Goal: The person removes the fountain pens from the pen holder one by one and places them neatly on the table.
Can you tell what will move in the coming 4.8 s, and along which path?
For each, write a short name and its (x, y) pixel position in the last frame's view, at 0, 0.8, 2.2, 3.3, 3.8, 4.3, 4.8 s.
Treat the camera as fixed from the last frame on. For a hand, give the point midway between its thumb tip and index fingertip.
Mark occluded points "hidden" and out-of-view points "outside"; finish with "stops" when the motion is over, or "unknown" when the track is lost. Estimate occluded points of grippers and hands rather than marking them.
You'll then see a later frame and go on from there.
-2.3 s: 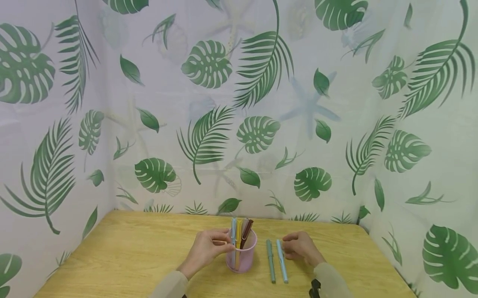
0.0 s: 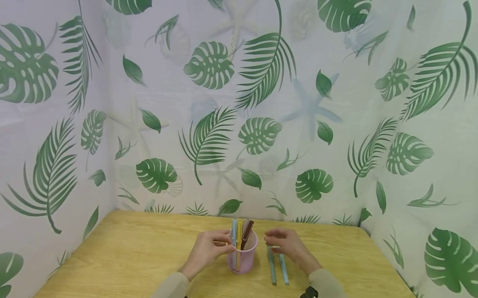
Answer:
right hand: (271, 228) (266, 222) (257, 217) (261, 212) (264, 207) stops

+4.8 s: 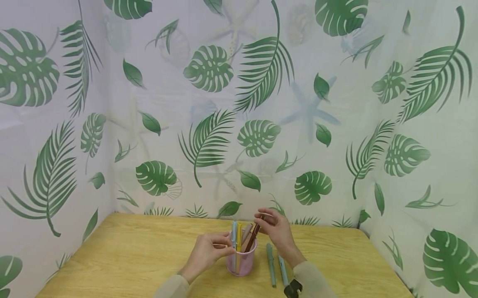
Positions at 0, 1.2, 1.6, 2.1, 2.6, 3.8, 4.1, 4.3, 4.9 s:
dark brown fountain pen: (252, 236) (254, 230) (256, 227) (259, 223) (266, 223) (285, 241) (290, 246) (291, 248) (292, 253)
right hand: (263, 209) (269, 206) (270, 206) (273, 201) (280, 199) (291, 214) (294, 219) (295, 221) (293, 226)

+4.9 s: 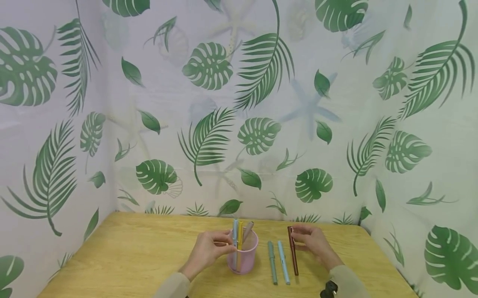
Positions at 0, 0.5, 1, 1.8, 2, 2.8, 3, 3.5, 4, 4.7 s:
dark brown fountain pen: (293, 251) (294, 257) (294, 260) stops
right hand: (294, 224) (294, 229) (294, 233) (293, 235) (292, 236) (294, 237) (295, 237) (295, 237) (297, 235) (293, 230)

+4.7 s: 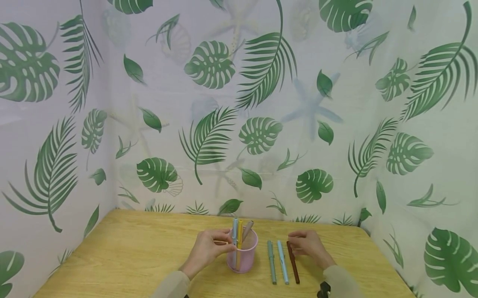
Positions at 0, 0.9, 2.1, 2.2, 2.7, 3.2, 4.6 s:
pale gray fountain pen: (245, 236) (245, 236) (245, 236) (245, 236) (245, 236) (247, 237) (256, 230)
right hand: (293, 230) (277, 228) (262, 217) (260, 217) (257, 218) (259, 214) (267, 205)

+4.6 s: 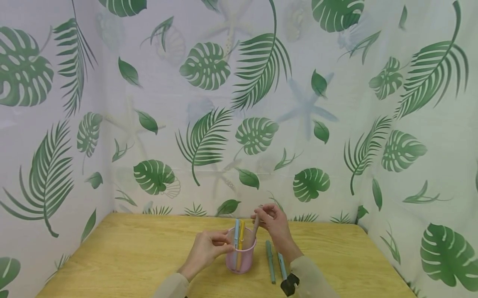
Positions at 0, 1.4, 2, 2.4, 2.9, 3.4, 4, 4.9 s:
pale gray fountain pen: (254, 230) (257, 224) (257, 225) (258, 224) (259, 224) (259, 223) (264, 221) (279, 230)
right hand: (265, 204) (267, 200) (267, 199) (269, 199) (270, 198) (271, 198) (277, 197) (287, 205)

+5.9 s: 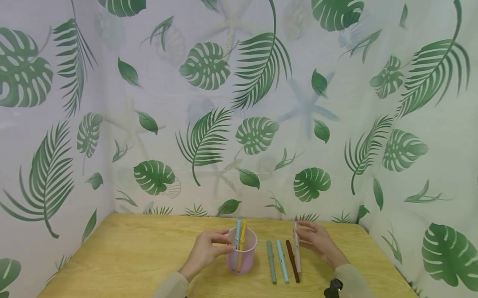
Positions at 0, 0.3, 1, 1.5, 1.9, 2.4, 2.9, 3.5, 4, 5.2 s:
pale gray fountain pen: (297, 247) (301, 253) (303, 257) stops
right hand: (299, 219) (299, 224) (300, 229) (300, 234) (301, 235) (301, 236) (300, 235) (301, 235) (300, 234) (299, 230)

